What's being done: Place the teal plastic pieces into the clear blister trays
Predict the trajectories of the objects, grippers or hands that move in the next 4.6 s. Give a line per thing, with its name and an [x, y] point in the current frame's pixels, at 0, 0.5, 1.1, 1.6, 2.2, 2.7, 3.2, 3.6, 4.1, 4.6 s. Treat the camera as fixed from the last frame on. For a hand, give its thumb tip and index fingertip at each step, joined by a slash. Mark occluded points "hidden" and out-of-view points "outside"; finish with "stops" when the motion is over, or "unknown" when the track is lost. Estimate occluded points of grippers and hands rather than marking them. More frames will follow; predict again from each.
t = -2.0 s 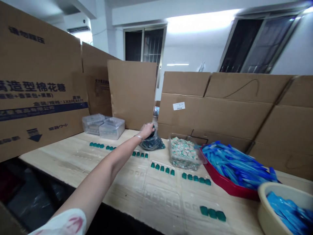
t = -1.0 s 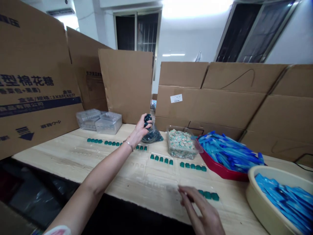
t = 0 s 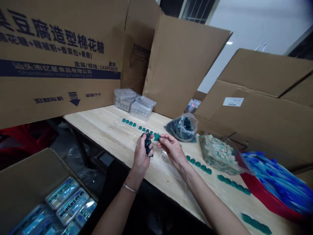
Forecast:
handful of teal plastic pieces: [148, 144] [137, 140] [139, 140] [139, 140] [140, 140] [141, 142] [137, 141] [115, 138] [106, 137] [110, 137]
teal plastic piece: [157, 136] [146, 133] [147, 134] [148, 135] [149, 135] [148, 135] [143, 135] [124, 116] [120, 118] [119, 118]
left hand: [147, 135]/[149, 135] [135, 133]/[137, 133] [137, 133]/[139, 132] [139, 133]/[140, 131] [141, 133]/[141, 131] [141, 133]/[143, 132] [137, 132]/[140, 133] [111, 129]/[115, 131] [102, 129]/[106, 130] [106, 129]/[112, 130]
right hand: [161, 138]/[160, 136] [149, 134]/[148, 131] [150, 135]/[149, 132] [151, 135]/[150, 133] [152, 135]/[151, 134] [150, 135]/[149, 134] [146, 136]/[145, 134] [125, 116]/[123, 115] [121, 118]/[118, 118] [115, 121]/[115, 122]

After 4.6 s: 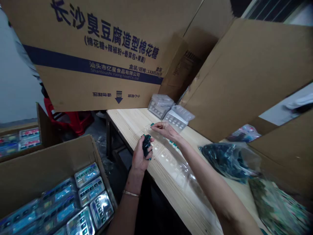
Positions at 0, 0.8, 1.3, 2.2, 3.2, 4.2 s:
handful of teal plastic pieces: [147, 146] [142, 146] [136, 145] [137, 146] [153, 151] [151, 143]
teal plastic piece: hidden [153, 132] [145, 132] stops
left hand: [145, 136]/[150, 138] [141, 137]/[142, 137] [133, 137]/[135, 136] [135, 137]/[137, 136] [156, 142]/[157, 142] [156, 142]/[153, 139]
right hand: [152, 128]/[151, 128] [154, 132]/[153, 130] [147, 132]/[144, 131] [144, 133]/[141, 134] [155, 138]/[152, 135] [160, 141]/[154, 136]

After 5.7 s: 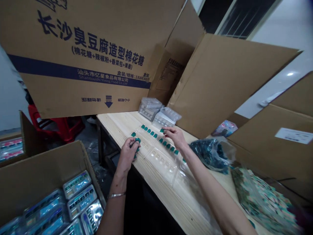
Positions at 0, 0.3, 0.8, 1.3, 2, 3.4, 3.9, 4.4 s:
handful of teal plastic pieces: [135, 146] [142, 149] [140, 149] [141, 149] [126, 147] [137, 147] [141, 151] [127, 147]
teal plastic piece: [162, 131] [148, 139] [147, 139] [147, 140] [136, 136] stops
left hand: [139, 142]/[138, 142] [144, 142]/[144, 142] [142, 140]/[142, 140] [143, 141]/[142, 141] [127, 138]/[127, 139] [143, 141]/[142, 141] [143, 141]/[145, 140] [128, 138]/[129, 137]
right hand: [165, 131]/[163, 128] [150, 139]/[148, 136] [150, 137]/[149, 135] [149, 138]/[148, 137] [137, 136]/[135, 137] [145, 139]/[145, 137] [147, 142]/[146, 137] [142, 140]/[141, 139]

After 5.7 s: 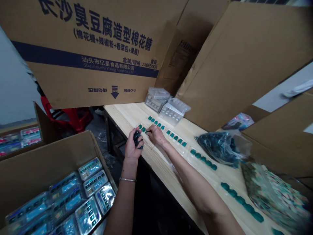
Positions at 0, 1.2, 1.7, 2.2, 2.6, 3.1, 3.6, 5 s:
handful of teal plastic pieces: [137, 138] [144, 140] [148, 139] [147, 137] [145, 137] [140, 141] [141, 141] [144, 136]
left hand: [136, 130]/[138, 129] [144, 131]/[146, 131] [152, 133]/[152, 132] [153, 135]/[152, 133] [153, 134]/[150, 134] [142, 131]/[141, 131] [142, 131]/[142, 131] [151, 134]/[148, 129]
right hand: [147, 133]/[145, 132] [155, 132]/[154, 129] [156, 135]/[155, 132] [156, 133]/[154, 134] [159, 132]/[157, 130] [152, 136]/[148, 134] [152, 134]/[149, 134] [157, 133]/[157, 129]

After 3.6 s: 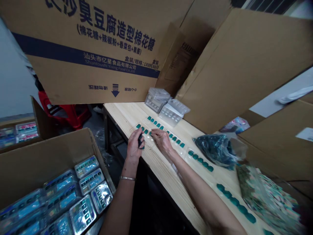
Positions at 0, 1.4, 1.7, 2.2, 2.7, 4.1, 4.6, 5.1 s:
handful of teal plastic pieces: [140, 140] [144, 135] [147, 137] [138, 135] [140, 138] [153, 139] [156, 140] [156, 141]
left hand: [143, 130]/[142, 130] [151, 133]/[148, 128] [152, 134]/[154, 132] [145, 131]/[144, 131] [141, 128]/[142, 129] [161, 137]/[162, 135] [164, 139]/[164, 137] [163, 139]/[163, 138]
right hand: [152, 133]/[149, 133] [157, 133]/[157, 128] [156, 135]/[157, 131] [154, 134]/[151, 133] [150, 138]/[147, 140] [167, 138]/[166, 133] [170, 138]/[169, 135] [170, 140]/[168, 137]

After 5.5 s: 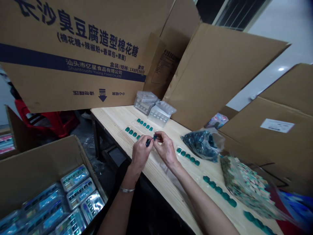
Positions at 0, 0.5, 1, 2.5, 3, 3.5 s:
handful of teal plastic pieces: [148, 142] [147, 142] [144, 142] [132, 140] [137, 142] [140, 142]
teal plastic piece: [155, 136] [155, 137] [153, 137] [142, 141] hidden hidden
left hand: [152, 140]/[153, 140] [151, 140]/[152, 140] [150, 139]/[152, 138] [131, 131]/[133, 132] [133, 134]/[136, 135] [138, 133]/[142, 135]
right hand: [157, 140]/[155, 134] [156, 140]/[153, 132] [155, 135]/[152, 135] [142, 141]/[140, 143] [142, 148]/[138, 142] [148, 144]/[148, 143]

